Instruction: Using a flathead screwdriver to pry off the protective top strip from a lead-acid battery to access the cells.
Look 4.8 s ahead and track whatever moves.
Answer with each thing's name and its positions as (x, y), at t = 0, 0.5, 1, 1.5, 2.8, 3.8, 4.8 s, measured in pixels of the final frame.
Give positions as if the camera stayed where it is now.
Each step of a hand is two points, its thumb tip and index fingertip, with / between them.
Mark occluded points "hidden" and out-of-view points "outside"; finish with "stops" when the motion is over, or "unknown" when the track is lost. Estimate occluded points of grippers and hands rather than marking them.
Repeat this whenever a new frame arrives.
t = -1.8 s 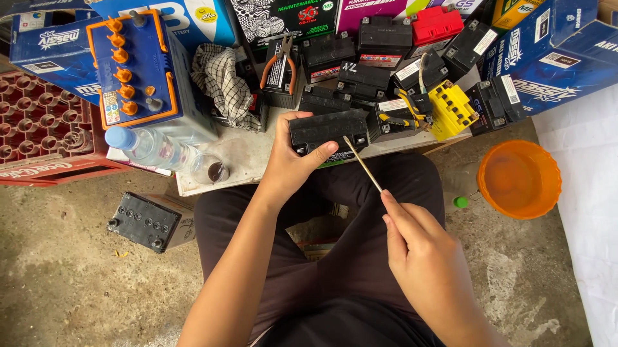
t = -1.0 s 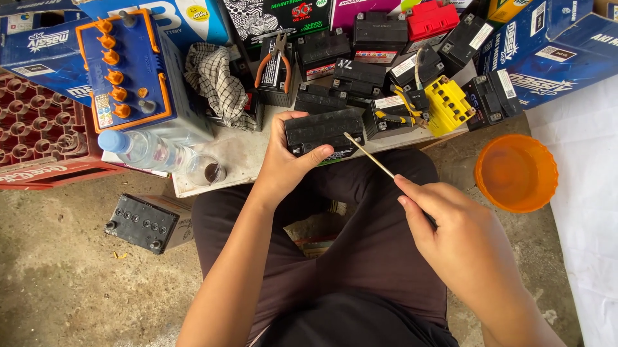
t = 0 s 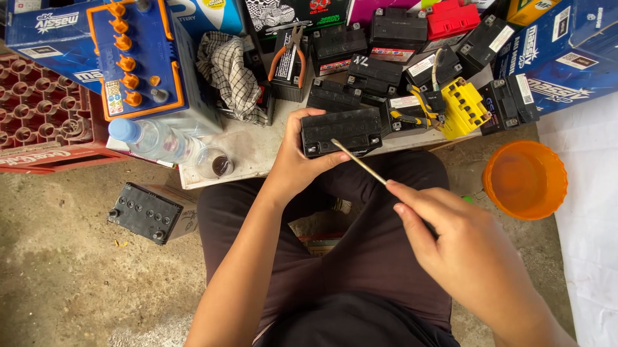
flathead screwdriver: (382, 181) (359, 189) (401, 188) (386, 182) (391, 126) (403, 158) (400, 155)
small black lead-acid battery: (341, 132) (341, 134) (342, 134) (342, 134) (343, 137) (343, 137) (326, 129)
left hand: (346, 157)/(321, 115) (348, 158)/(320, 117) (349, 159)/(320, 118) (348, 160)/(319, 120) (327, 116)/(324, 101) (380, 169)/(315, 134) (327, 162)/(314, 108)
right hand: (398, 214)/(386, 186) (374, 220)/(363, 191) (410, 215)/(406, 187) (401, 214)/(389, 187) (382, 147)/(374, 144) (399, 186)/(394, 163) (416, 184)/(405, 160)

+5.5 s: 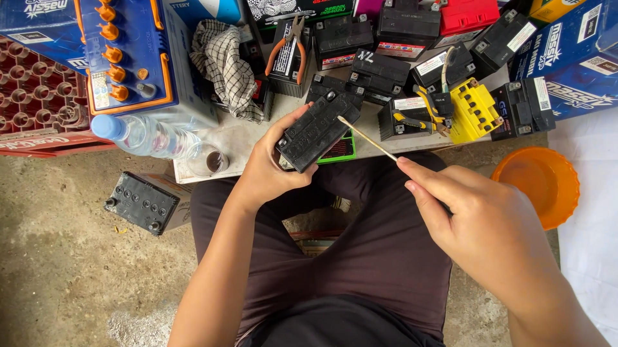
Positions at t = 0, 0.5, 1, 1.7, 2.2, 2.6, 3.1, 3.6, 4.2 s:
flathead screwdriver: (394, 158) (382, 149) (394, 155) (389, 147) (386, 165) (392, 161) (391, 168) (408, 144) (402, 159)
right hand: (415, 189)/(400, 160) (403, 178)/(388, 150) (421, 185)/(402, 154) (411, 174)/(395, 154) (401, 196)/(390, 168) (415, 191)/(400, 163) (404, 196)/(395, 170) (439, 169)/(412, 147) (422, 187)/(409, 160)

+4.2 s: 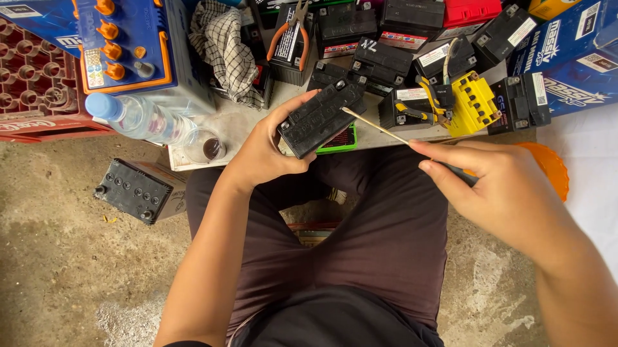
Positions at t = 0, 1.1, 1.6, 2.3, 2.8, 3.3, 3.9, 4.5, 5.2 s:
flathead screwdriver: (408, 144) (393, 156) (373, 160) (374, 146) (373, 153) (372, 154) (374, 154) (376, 154) (381, 152)
left hand: (312, 158)/(318, 94) (319, 164)/(313, 94) (332, 143)/(322, 84) (331, 135)/(323, 78) (333, 138)/(323, 80) (332, 136)/(324, 78) (332, 141)/(326, 80) stops
right hand: (426, 171)/(414, 145) (408, 188)/(400, 159) (381, 199)/(379, 168) (388, 189)/(381, 152) (379, 187)/(377, 158) (377, 187)/(378, 158) (380, 183)/(379, 160) (382, 179)/(380, 152) (390, 179)/(385, 156)

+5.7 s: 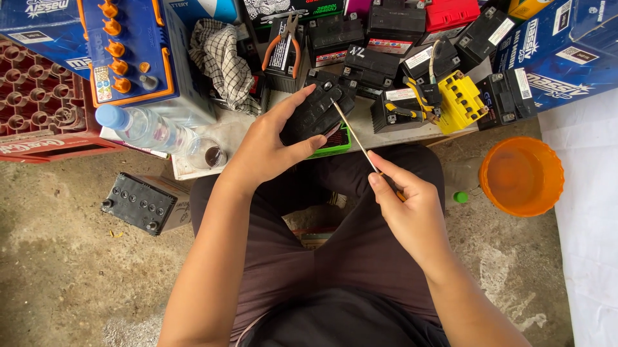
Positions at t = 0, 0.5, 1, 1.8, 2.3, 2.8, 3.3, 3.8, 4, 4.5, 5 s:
flathead screwdriver: (365, 152) (372, 148) (368, 153) (375, 149) (370, 158) (368, 155) (365, 155) (362, 157) (366, 156) (361, 157) (365, 165)
right hand: (375, 183)/(370, 161) (382, 172)/(371, 149) (375, 167)/(367, 148) (380, 171)/(375, 146) (382, 187)/(375, 159) (378, 184)/(371, 155) (380, 179)/(367, 156) (374, 181)/(365, 160) (376, 176)/(368, 156) (376, 170)/(360, 153) (379, 189)/(367, 164)

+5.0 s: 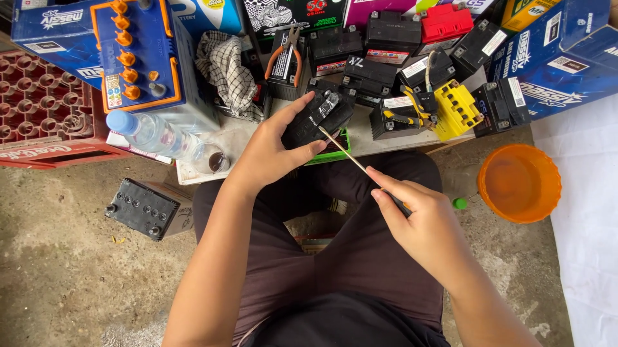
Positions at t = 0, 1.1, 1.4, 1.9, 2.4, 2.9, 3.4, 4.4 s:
flathead screwdriver: (364, 171) (357, 169) (352, 175) (359, 165) (357, 168) (354, 168) (357, 170) (347, 175)
left hand: (326, 150)/(316, 95) (326, 149)/(318, 94) (324, 149)/(316, 93) (326, 150)/(316, 94) (324, 152)/(314, 97) (326, 151)/(301, 107) stops
right hand: (378, 194)/(366, 169) (363, 193)/(356, 169) (363, 192)/(351, 173) (373, 189)/(360, 168) (367, 191)/(358, 167) (361, 194)/(356, 167) (367, 193)/(362, 170) (362, 198)/(351, 177)

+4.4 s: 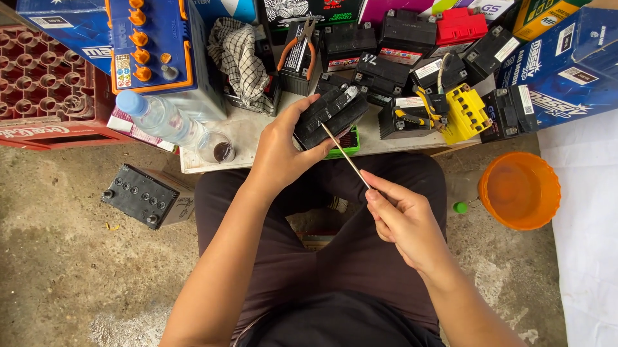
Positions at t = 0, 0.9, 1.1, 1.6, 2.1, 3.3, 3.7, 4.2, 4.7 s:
left hand: (334, 147)/(315, 102) (335, 147)/(317, 100) (338, 144)/(312, 99) (337, 146)/(313, 102) (340, 147)/(315, 102) (338, 148)/(312, 102) (337, 149)/(313, 102) (337, 149)/(313, 102) (337, 150)/(306, 91)
right hand: (371, 194)/(361, 174) (372, 195)/(366, 171) (377, 191)/(366, 171) (371, 190)/(356, 173) (370, 195)/(358, 175) (358, 195)/(353, 172) (371, 194)/(363, 172) (356, 183)/(348, 162) (361, 188)/(355, 168)

